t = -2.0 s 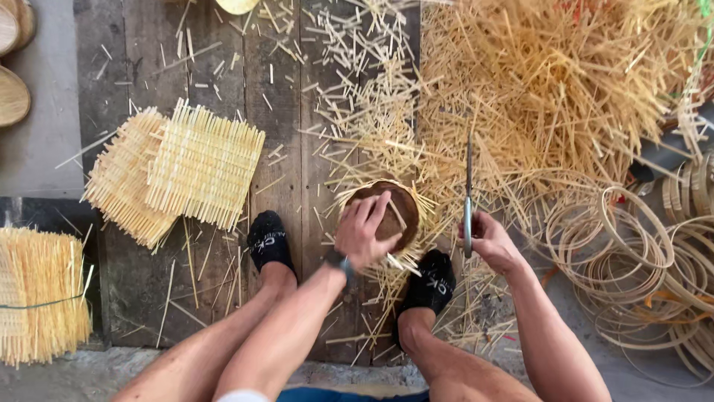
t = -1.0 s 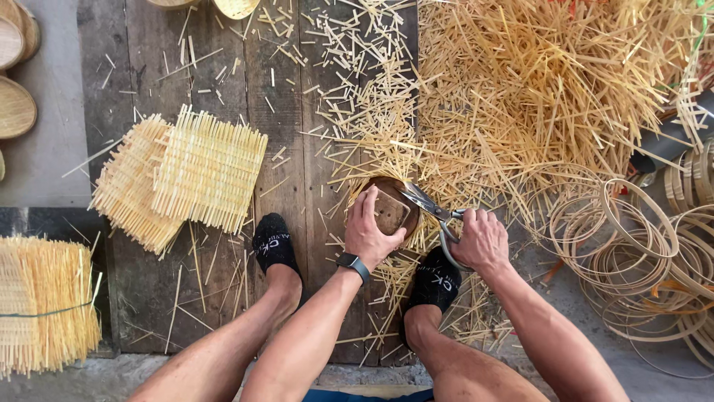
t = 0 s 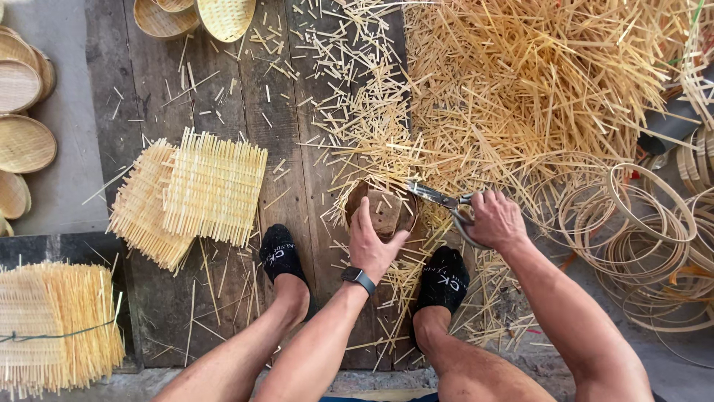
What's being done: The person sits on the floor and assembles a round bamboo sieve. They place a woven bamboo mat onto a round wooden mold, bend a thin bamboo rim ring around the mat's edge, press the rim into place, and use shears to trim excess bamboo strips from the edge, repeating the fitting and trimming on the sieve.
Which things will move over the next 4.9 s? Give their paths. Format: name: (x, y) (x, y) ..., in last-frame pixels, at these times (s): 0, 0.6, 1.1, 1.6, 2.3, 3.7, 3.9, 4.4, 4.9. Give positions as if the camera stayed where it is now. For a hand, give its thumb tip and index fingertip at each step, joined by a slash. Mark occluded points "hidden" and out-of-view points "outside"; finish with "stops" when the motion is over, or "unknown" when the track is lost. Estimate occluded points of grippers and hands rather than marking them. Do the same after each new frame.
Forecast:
large metal shears: (452, 204) (450, 204) (446, 199) (445, 200) (431, 196) (434, 201) (458, 197) (486, 201) (537, 90)
left hand: (403, 233)/(364, 194) (381, 243)/(390, 200) (396, 242)/(375, 194) (388, 239)/(378, 193) (374, 242)/(390, 198) (364, 240)/(397, 206) (364, 240)/(399, 210) (374, 239)/(395, 203) (380, 244)/(396, 202)
right hand: (462, 214)/(479, 198) (463, 210)/(477, 199) (470, 206)/(474, 195) (464, 208)/(475, 195) (454, 201)/(459, 186) (459, 210)/(466, 202) (478, 208)/(489, 212) (486, 213)/(504, 215) (531, 88)/(559, 101)

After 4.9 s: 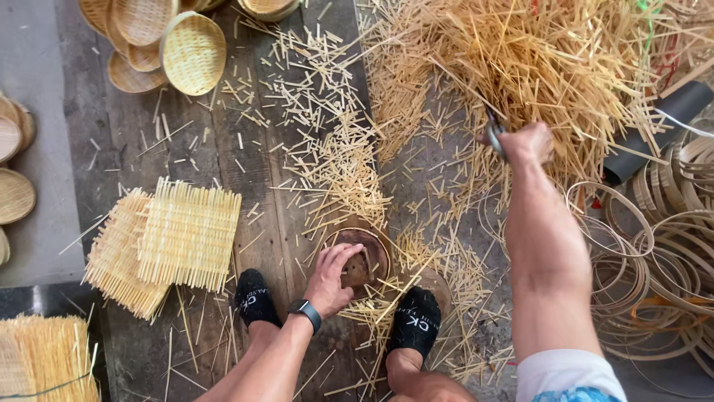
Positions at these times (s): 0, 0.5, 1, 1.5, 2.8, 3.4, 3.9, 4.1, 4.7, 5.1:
large metal shears: (494, 128) (445, 216) (447, 227) (447, 227) (447, 227) (447, 227) (447, 227) (447, 227) (428, 280) (417, 273)
round wooden mold: (358, 258) (353, 262) (362, 268) (362, 270) (356, 276) (351, 268) (360, 272) (353, 269) stops
round bamboo sieve: (359, 256) (354, 257) (362, 265) (362, 268) (356, 277) (351, 269) (360, 273) (353, 270) stops
left hand: (346, 290)/(359, 248) (346, 223)/(342, 222) (371, 232)/(365, 228) (338, 260)/(331, 252) (342, 299)/(346, 295) (345, 295)/(339, 280) (368, 301)/(359, 290) (368, 297)/(353, 283) (376, 295)/(375, 289) (375, 294)/(374, 288)
right hand: (485, 130)/(513, 141) (434, 250)/(451, 233) (388, 252)/(392, 251) (389, 267)/(391, 267) (386, 283)/(387, 289) (386, 279)/(381, 271) (390, 272)/(386, 266) (427, 254)/(439, 239) (428, 297)/(446, 286) (435, 290)/(441, 278)

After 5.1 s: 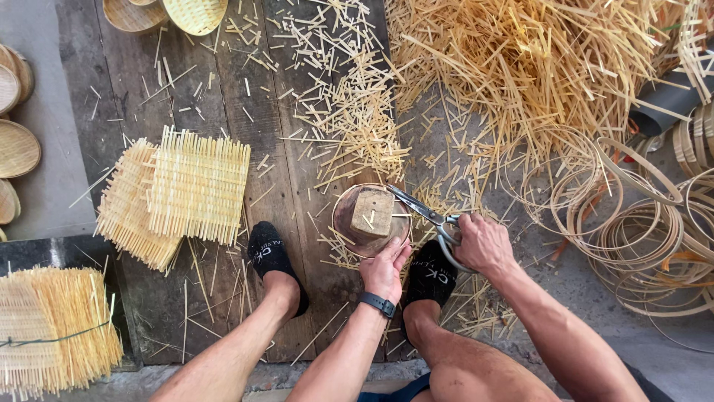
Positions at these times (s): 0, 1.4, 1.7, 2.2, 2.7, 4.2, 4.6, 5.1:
large metal shears: (437, 221) (483, 180) stops
round wooden mold: (371, 218) (428, 204) (445, 211) (479, 253) (485, 248) (404, 192) (373, 190) (373, 190)
round bamboo sieve: (371, 220) (376, 202) (345, 128) (219, 39) (226, 31) outside hidden hidden
round bamboo sieve: (195, 11) (195, 11) (195, 11) (205, 15) (213, 9) hidden hidden hidden
square woven bamboo mat: (199, 186) (199, 186) (199, 186) (199, 186) (199, 186) (199, 186) (199, 186) (225, 156)
left hand: (396, 239)/(394, 234) (347, 180)/(358, 188) (296, 106)/(315, 110) (244, 42)/(224, 66) (231, 42)/(204, 54) (367, 183)/(365, 171) (273, 177)/(231, 149) (255, 190)/(242, 164)
right hand: (458, 235)/(465, 224) (433, 214)/(427, 200) (449, 220)/(446, 205) (472, 252)/(480, 228) (466, 251)/(477, 230) (442, 183)/(419, 184) (414, 202)/(411, 203) (437, 202)/(433, 197)

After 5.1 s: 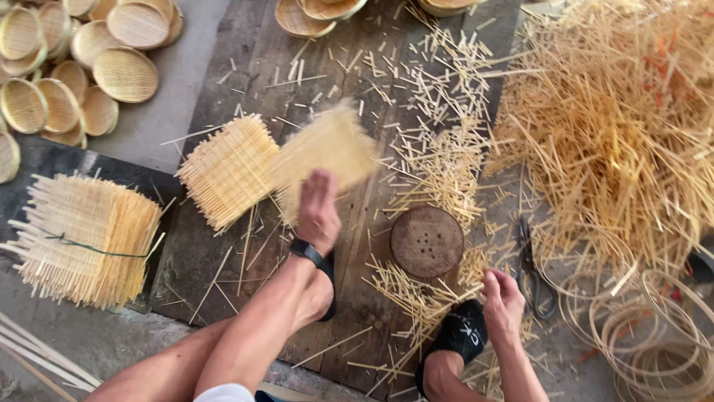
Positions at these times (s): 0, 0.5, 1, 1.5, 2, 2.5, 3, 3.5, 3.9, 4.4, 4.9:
square woven bamboo mat: (324, 160) (439, 247) (433, 246) (439, 255) stops
thin bamboo rim ring: hidden hidden hidden (609, 306) (629, 277) (476, 345) (518, 398) (476, 274) (460, 310) (442, 289) (446, 266)
left hand: (330, 199)/(333, 172) (408, 259)/(399, 224) (386, 239)/(383, 232) (360, 222)/(338, 203) (420, 230)/(418, 215) (463, 256)/(481, 253) (480, 235)/(471, 305) (396, 203)/(428, 209) (441, 226)/(425, 247) (410, 208)/(400, 233) (387, 193)/(389, 218)
right hand: (491, 275)/(485, 269) (466, 262)/(468, 252) (462, 262)/(468, 253) (590, 315)/(592, 298) (615, 341)/(613, 329) (570, 385)/(583, 333) (508, 327)/(490, 306) (581, 240)/(544, 246) (531, 255)/(515, 279) (522, 250)/(491, 263) (516, 266)/(495, 298)

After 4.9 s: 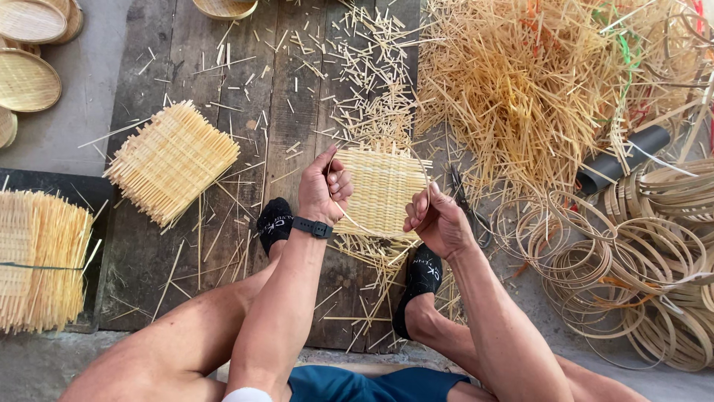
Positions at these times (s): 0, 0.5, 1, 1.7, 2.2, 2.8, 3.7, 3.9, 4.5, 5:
large metal shears: (463, 201) (463, 201) (463, 201) (463, 201) (463, 201) (463, 201) (463, 201) (463, 201) (455, 212) (444, 209)
thin bamboo rim ring: (385, 195) (378, 193) (373, 199) (372, 203) (372, 207) (377, 199) (369, 202) (385, 192) (365, 209) (367, 201)
left hand: (328, 146)/(333, 167) (335, 162)/(338, 179) (343, 192)/(338, 185) (343, 192)/(338, 186) (344, 197)/(339, 193) (369, 176)/(371, 175) (379, 186)/(371, 169) (375, 212)/(373, 190) (383, 219)/(354, 185) (376, 218)/(368, 182)
right hand: (436, 182)/(425, 210) (417, 189)/(418, 187) (406, 196)/(412, 190) (403, 198)/(408, 194) (404, 200)/(410, 196) (353, 232)/(352, 198) (408, 168)/(407, 167) (484, 221)/(491, 223) (452, 239)/(463, 227) (419, 229)/(421, 237)

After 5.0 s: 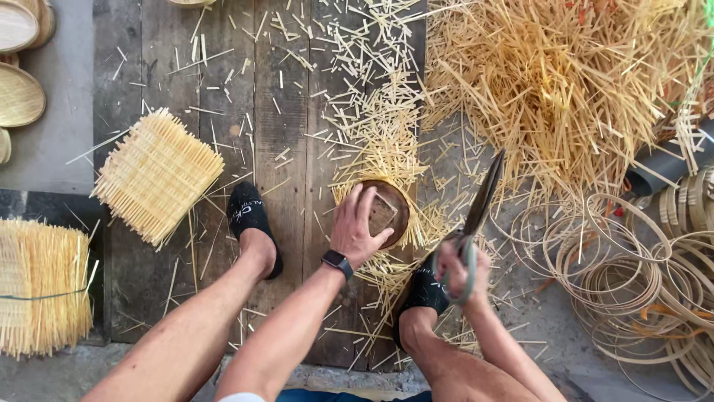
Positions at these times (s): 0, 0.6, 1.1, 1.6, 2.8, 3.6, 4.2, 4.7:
large metal shears: (471, 229) (434, 226) (438, 216) (442, 215) (438, 215) (432, 216) (427, 213) (426, 217)
left hand: (388, 230)/(377, 190) (388, 231)/(379, 190) (377, 238)/(389, 199) (392, 236)/(372, 188) (388, 240)/(371, 194) (381, 246)/(376, 200) (388, 242)/(374, 194) (389, 248)/(396, 206)
right hand: (439, 249)/(442, 256) (443, 248)/(464, 237) (455, 226)/(467, 218) (452, 226)/(468, 214) (452, 226)/(465, 213) (447, 228)/(460, 216) (436, 231)/(458, 211) (439, 231)/(458, 209)

